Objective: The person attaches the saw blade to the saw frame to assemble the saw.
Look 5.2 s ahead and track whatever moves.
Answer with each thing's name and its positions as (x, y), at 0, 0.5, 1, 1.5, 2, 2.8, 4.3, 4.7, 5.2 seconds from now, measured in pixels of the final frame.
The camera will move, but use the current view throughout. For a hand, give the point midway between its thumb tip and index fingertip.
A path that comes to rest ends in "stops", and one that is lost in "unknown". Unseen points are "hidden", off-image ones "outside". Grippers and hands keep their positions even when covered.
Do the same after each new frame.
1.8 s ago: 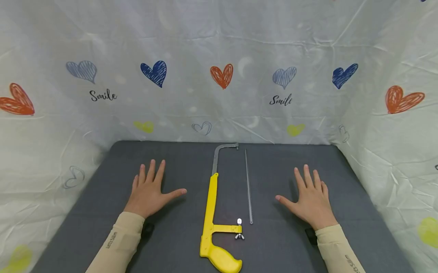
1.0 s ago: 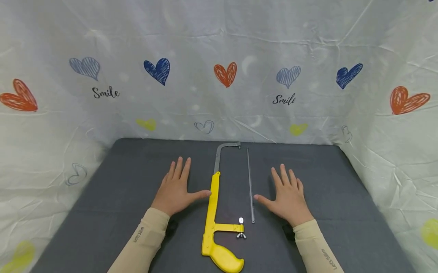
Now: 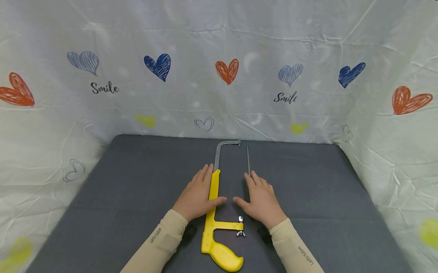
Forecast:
thin metal saw blade: (249, 171) (249, 171) (249, 171) (249, 171) (249, 179) (248, 180) (248, 180) (245, 180) (242, 179)
right hand: (227, 184) (226, 186) (233, 183) (236, 191) (240, 196) (238, 197) (236, 189) (233, 189) (231, 188)

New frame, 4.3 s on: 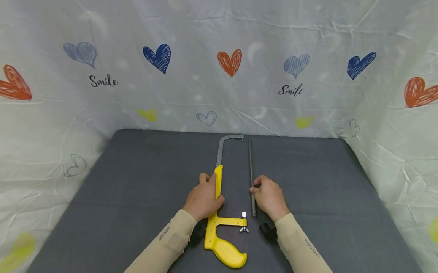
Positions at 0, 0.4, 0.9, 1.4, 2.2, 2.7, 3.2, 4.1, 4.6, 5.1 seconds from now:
right hand: (239, 185) (236, 185) (233, 184) (232, 184) (232, 184) (231, 185) (230, 186) (230, 217) (228, 228) (229, 227)

